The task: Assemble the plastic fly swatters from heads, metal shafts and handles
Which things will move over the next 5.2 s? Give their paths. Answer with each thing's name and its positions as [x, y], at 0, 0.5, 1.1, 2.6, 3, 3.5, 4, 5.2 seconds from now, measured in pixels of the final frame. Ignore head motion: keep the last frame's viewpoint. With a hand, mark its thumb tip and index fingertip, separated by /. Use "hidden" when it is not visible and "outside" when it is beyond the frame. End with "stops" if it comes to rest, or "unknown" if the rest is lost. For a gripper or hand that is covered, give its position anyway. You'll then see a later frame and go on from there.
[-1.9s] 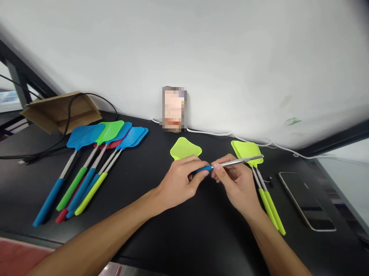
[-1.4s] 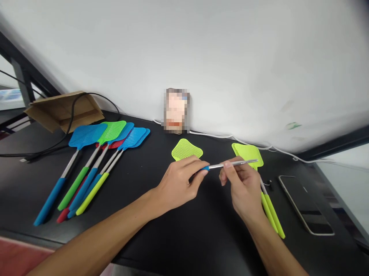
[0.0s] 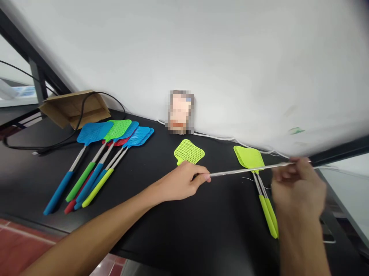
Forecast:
lime green swatter head: [189, 152] [189, 152] [188, 154] [244, 157] [243, 158] [238, 161] [236, 159] [245, 151]
telescopic metal shaft: [254, 169] [218, 170] [186, 131] [206, 161] [208, 163] [207, 165] [203, 159] [207, 163]
left hand: [211, 178]/[211, 187] [209, 174]/[210, 183] [182, 139]/[184, 144] [200, 164]/[202, 165] [202, 164]/[205, 168] [201, 167]/[203, 172] [196, 160]/[200, 161] [206, 167]/[208, 169]
right hand: [287, 156]/[286, 162] [221, 167]/[211, 167] [181, 158]/[199, 142] [254, 156]/[253, 150] [255, 156]/[253, 149] [247, 158]/[245, 153] [261, 154]/[239, 155] [225, 163]/[216, 169]

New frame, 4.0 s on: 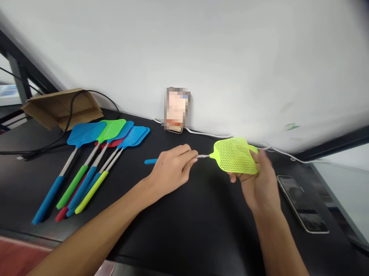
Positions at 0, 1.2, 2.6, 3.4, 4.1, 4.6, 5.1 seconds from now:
lime green swatter head: [235, 156] [246, 148] [248, 154] stops
blue handle: [152, 162] hidden [261, 211] stops
telescopic metal shaft: [202, 156] [205, 161] [254, 180] stops
blue swatter head: [134, 136] [134, 136] [134, 136] [134, 136] [140, 155] [208, 127] [235, 134]
lime green handle: [92, 192] [92, 192] [92, 192] [100, 185] [91, 236] [191, 205] [203, 183]
telescopic metal shaft: [114, 160] [114, 160] [114, 160] [114, 160] [116, 192] [200, 163] [216, 159]
left hand: [194, 158]/[198, 159] [205, 165]/[207, 167] [59, 214]/[63, 203] [110, 183]/[99, 183] [104, 225]/[101, 219] [197, 184]/[200, 186] [213, 166]/[212, 178]
right hand: [260, 150]/[238, 152] [224, 161]/[215, 166] [205, 205]/[204, 194] [177, 186]/[173, 187] [177, 188]/[172, 188] [204, 167]/[190, 168] [226, 149]/[218, 151]

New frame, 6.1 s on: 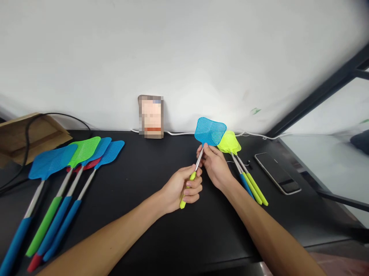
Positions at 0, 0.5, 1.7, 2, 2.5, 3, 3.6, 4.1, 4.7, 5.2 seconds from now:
blue swatter head: [210, 131] [208, 132] [187, 119] [187, 128] [200, 150] [192, 134] [189, 136] [194, 134] [196, 123] [189, 134]
lime green handle: [188, 189] [188, 191] [186, 191] [191, 199] [209, 223] [234, 246] [194, 172] [191, 193] stops
telescopic metal shaft: [199, 159] [198, 161] [185, 159] [187, 164] [201, 192] [186, 188] [174, 190] [172, 199] [170, 193] [171, 197]
left hand: [198, 165]/[199, 175] [199, 165]/[199, 176] [191, 157]/[195, 163] [194, 160]/[198, 165] [210, 180]/[211, 189] [192, 159]/[197, 158] [189, 157]/[191, 163] [191, 159]/[191, 167] [191, 158]/[191, 167] [193, 158]/[192, 164]
right hand: [204, 144]/[200, 150] [204, 144]/[199, 152] [196, 160]/[189, 163] [189, 184]/[183, 189] [203, 218]/[203, 205] [223, 222]/[230, 212] [198, 168]/[197, 157] [197, 148]/[195, 158] [198, 134]/[197, 152] [196, 144]/[196, 154]

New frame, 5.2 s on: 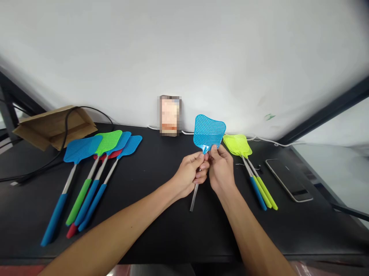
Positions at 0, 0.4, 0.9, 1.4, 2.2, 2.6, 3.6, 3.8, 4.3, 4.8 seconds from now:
lime green swatter head: [236, 145] [236, 145] [236, 145] [236, 145] [236, 145] [249, 145] [164, 107] [192, 110] [217, 130] [256, 139]
blue handle: [258, 193] [258, 193] [258, 193] [258, 193] [255, 185] [263, 182] [230, 215] [221, 175] [218, 183] [218, 183]
telescopic metal shaft: [247, 167] [247, 167] [247, 167] [247, 167] [247, 167] [257, 165] [178, 139] [201, 175] [195, 180] [208, 210]
blue swatter head: [209, 133] [227, 133] [214, 133] [209, 149] [210, 156] stops
telescopic metal shaft: [197, 184] [203, 193] [198, 186] [183, 178] [196, 191] [200, 188] stops
left hand: [210, 155]/[208, 161] [216, 164]/[213, 170] [212, 159]/[210, 168] [198, 154]/[198, 152] [192, 158]/[190, 159] [198, 159]/[194, 158] [178, 125]/[182, 125] [202, 148]/[206, 143] [208, 154]/[210, 160] [233, 186]/[225, 198]
right hand: [213, 143]/[212, 153] [214, 142]/[216, 154] [220, 140]/[217, 149] [218, 147]/[223, 156] [251, 180]/[257, 183] [264, 183]/[267, 186] [219, 203]/[217, 204] [218, 173]/[219, 179] [223, 155]/[217, 161] [235, 138]/[236, 150]

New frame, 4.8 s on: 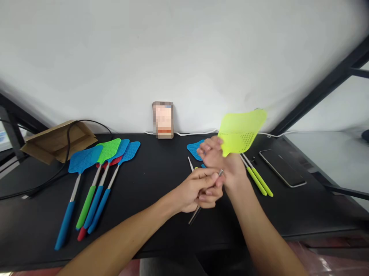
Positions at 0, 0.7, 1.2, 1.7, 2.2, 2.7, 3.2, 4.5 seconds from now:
lime green swatter head: [241, 131] [202, 151] stops
blue handle: [212, 176] [212, 176] [212, 176] [215, 177] [209, 161] [200, 157] [199, 156] [170, 169]
telescopic metal shaft: [203, 199] [175, 176] [189, 175] [191, 176] [183, 151] [171, 145] [172, 145] [188, 145]
left hand: [222, 175]/[217, 187] [182, 151]/[181, 149] [182, 151]/[179, 158] [192, 165]/[186, 169] [180, 144]/[179, 151] [167, 140]/[166, 146] [168, 140]/[167, 144] [188, 146]/[191, 157]
right hand: [223, 133]/[225, 144] [215, 148]/[216, 149] [205, 163]/[216, 170] [209, 169]/[216, 171] [208, 155]/[210, 159] [199, 163]/[199, 160] [200, 160]/[199, 159] [204, 153]/[205, 160]

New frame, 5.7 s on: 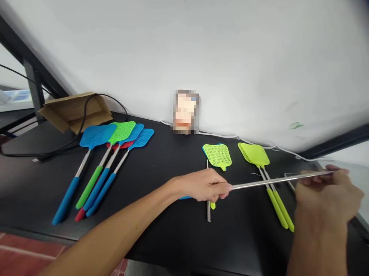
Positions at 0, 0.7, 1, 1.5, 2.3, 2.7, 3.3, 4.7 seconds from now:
lime green swatter head: [217, 156] [220, 155] [220, 152] [212, 149] stops
blue handle: [187, 197] [189, 188] [187, 188] [184, 189] [184, 193] [184, 193] [184, 193] [243, 198]
telescopic metal shaft: [280, 179] [212, 147] [211, 146] [209, 148] [228, 163] [229, 164] [229, 164] [238, 173]
blue swatter head: [204, 150] [204, 150] [219, 138] [234, 177] [262, 139] [260, 139] [260, 139] [225, 120]
left hand: [232, 188]/[217, 197] [210, 150]/[209, 164] [209, 150]/[209, 163] [209, 151]/[210, 161] [226, 168]/[229, 173] [226, 170]/[231, 175] [225, 169]/[231, 176] [233, 175]/[239, 179]
right hand: [324, 165]/[325, 168] [215, 160]/[229, 151] [220, 159]/[224, 154] [234, 163]/[238, 171] [255, 152]/[254, 155] [252, 153]/[253, 157] [253, 153]/[253, 157] [238, 201]/[233, 191]

